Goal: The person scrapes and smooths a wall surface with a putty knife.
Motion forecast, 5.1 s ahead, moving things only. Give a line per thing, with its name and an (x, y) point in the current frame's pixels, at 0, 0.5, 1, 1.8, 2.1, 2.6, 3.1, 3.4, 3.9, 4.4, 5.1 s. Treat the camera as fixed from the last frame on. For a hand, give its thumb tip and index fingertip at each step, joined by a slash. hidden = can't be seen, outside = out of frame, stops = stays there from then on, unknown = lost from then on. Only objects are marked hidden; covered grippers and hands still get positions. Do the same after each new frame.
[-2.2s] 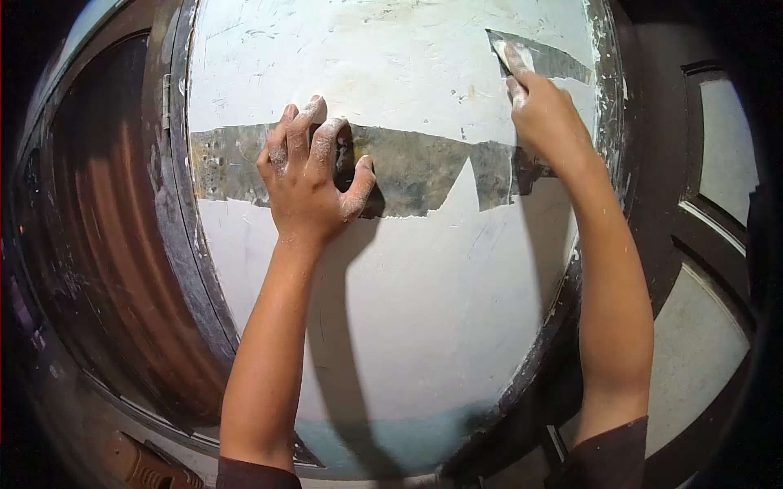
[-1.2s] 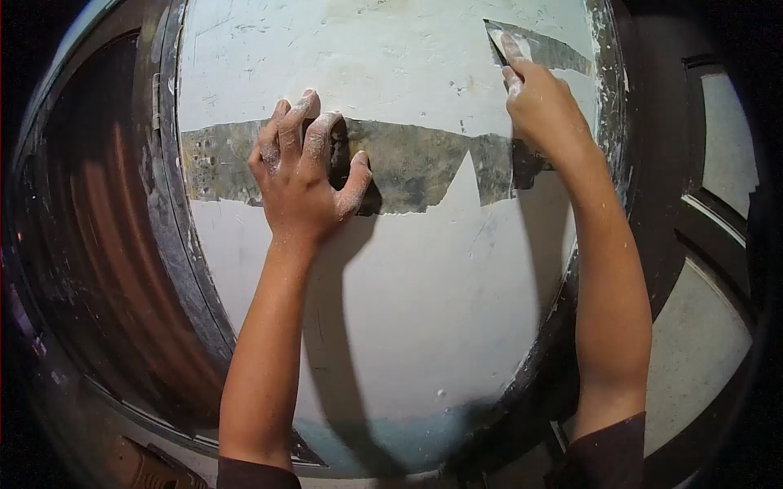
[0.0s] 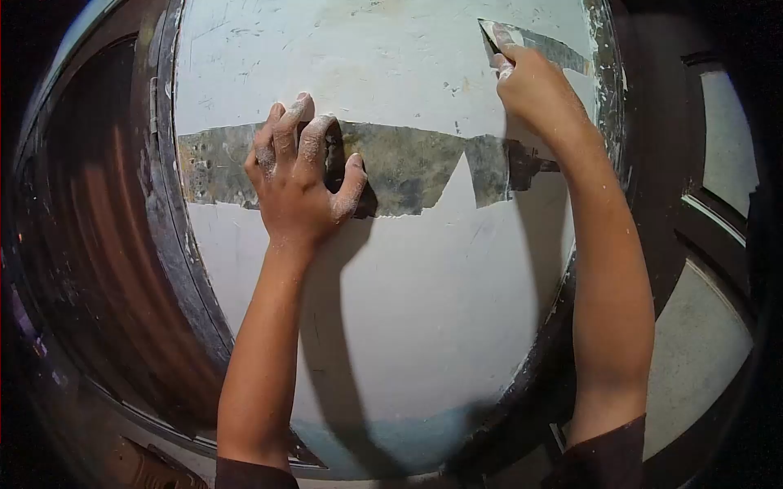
putty knife: (503, 44) (515, 97) (509, 76) (500, 44) (515, 93) (504, 68) (496, 44) (511, 90) (501, 68) (492, 42) (505, 83)
right hand: (507, 73)/(500, 57) (517, 124)/(515, 119) (508, 105)/(506, 94) (498, 67)/(496, 61) (516, 118)/(515, 112) (507, 95)/(504, 88) (498, 67)/(495, 58) (516, 118)/(513, 108) (501, 92)/(503, 91) (488, 64)/(487, 56) (508, 115)/(507, 108)

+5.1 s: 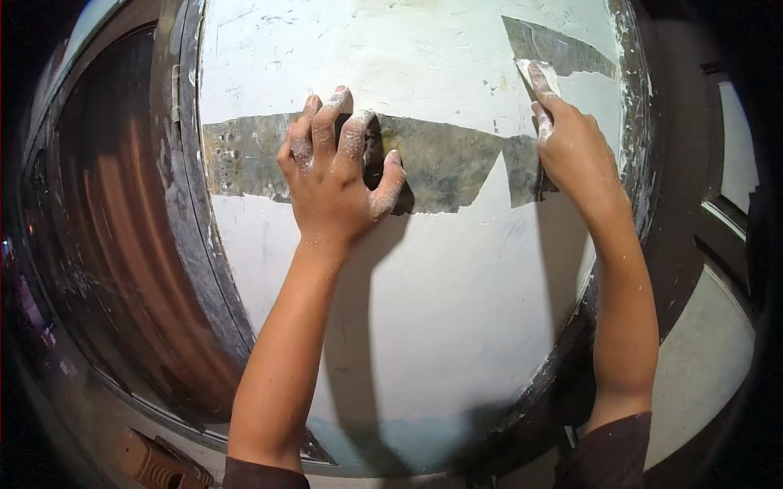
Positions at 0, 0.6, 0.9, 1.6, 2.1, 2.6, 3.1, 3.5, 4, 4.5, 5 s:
putty knife: (540, 84) (529, 53) (525, 44) (536, 82) (521, 43) (541, 93) (528, 69) (517, 43) (536, 87) (525, 64) (525, 60)
right hand: (544, 116)/(541, 109) (527, 77)/(527, 73) (529, 66)/(525, 55) (540, 112)/(541, 111) (520, 68)/(517, 63) (548, 123)/(545, 121) (538, 98)/(531, 94) (516, 66)/(517, 65) (549, 119)/(538, 108) (539, 103)/(524, 90) (537, 90)/(525, 78)

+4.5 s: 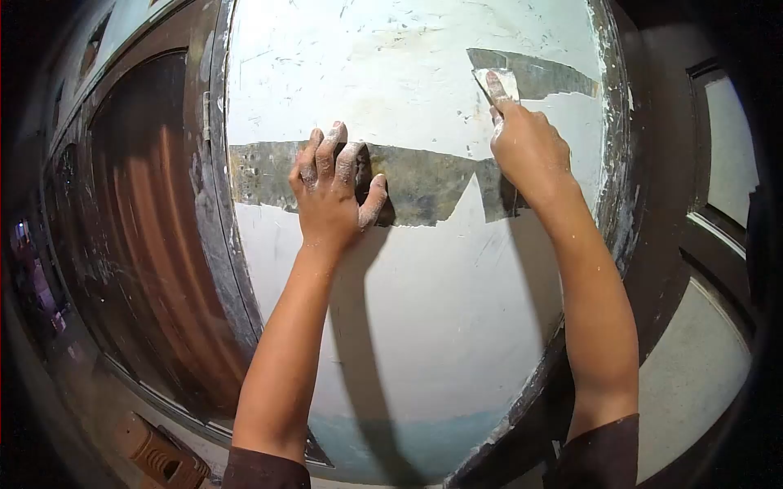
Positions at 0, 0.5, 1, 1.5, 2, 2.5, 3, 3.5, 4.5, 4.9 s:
putty knife: (498, 92) (498, 88) (506, 111) (491, 84) (504, 107) (500, 104) (485, 75) (506, 109) (486, 87) (479, 71)
right hand: (509, 127)/(500, 116) (507, 115)/(501, 104) (516, 140)/(510, 132) (498, 112)/(494, 104) (516, 145)/(509, 127) (512, 140)/(504, 125) (484, 102)/(487, 98) (520, 140)/(515, 130) (490, 113)/(489, 109) (476, 100)/(478, 94)

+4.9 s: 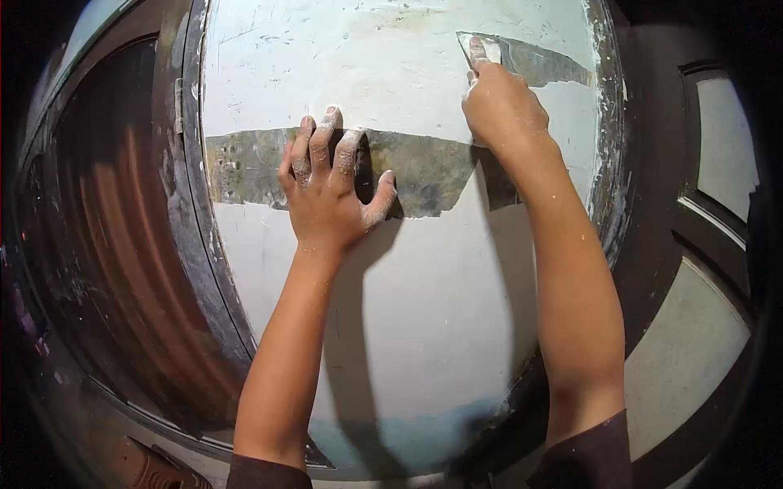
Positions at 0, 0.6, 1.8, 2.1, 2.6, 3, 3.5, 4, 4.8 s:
putty knife: (482, 56) (518, 96) (483, 65) (510, 91) (418, 150) (292, 182) (206, 174) (197, 173) (194, 162)
left hand: (380, 176)/(359, 132) (383, 175)/(361, 133) (382, 173)/(361, 132) (409, 157)/(383, 126) (437, 149)/(401, 128) (307, 186)/(275, 164) (217, 198)/(213, 168) (206, 198)/(207, 160) (198, 205)/(206, 155)
right hand: (479, 85)/(478, 79) (540, 137)/(528, 124) (488, 88)/(483, 75) (503, 116)/(498, 111) (445, 210)/(438, 185) (454, 165)/(461, 162) (393, 128)/(399, 75) (397, 127)/(402, 81) (330, 132)/(323, 85)

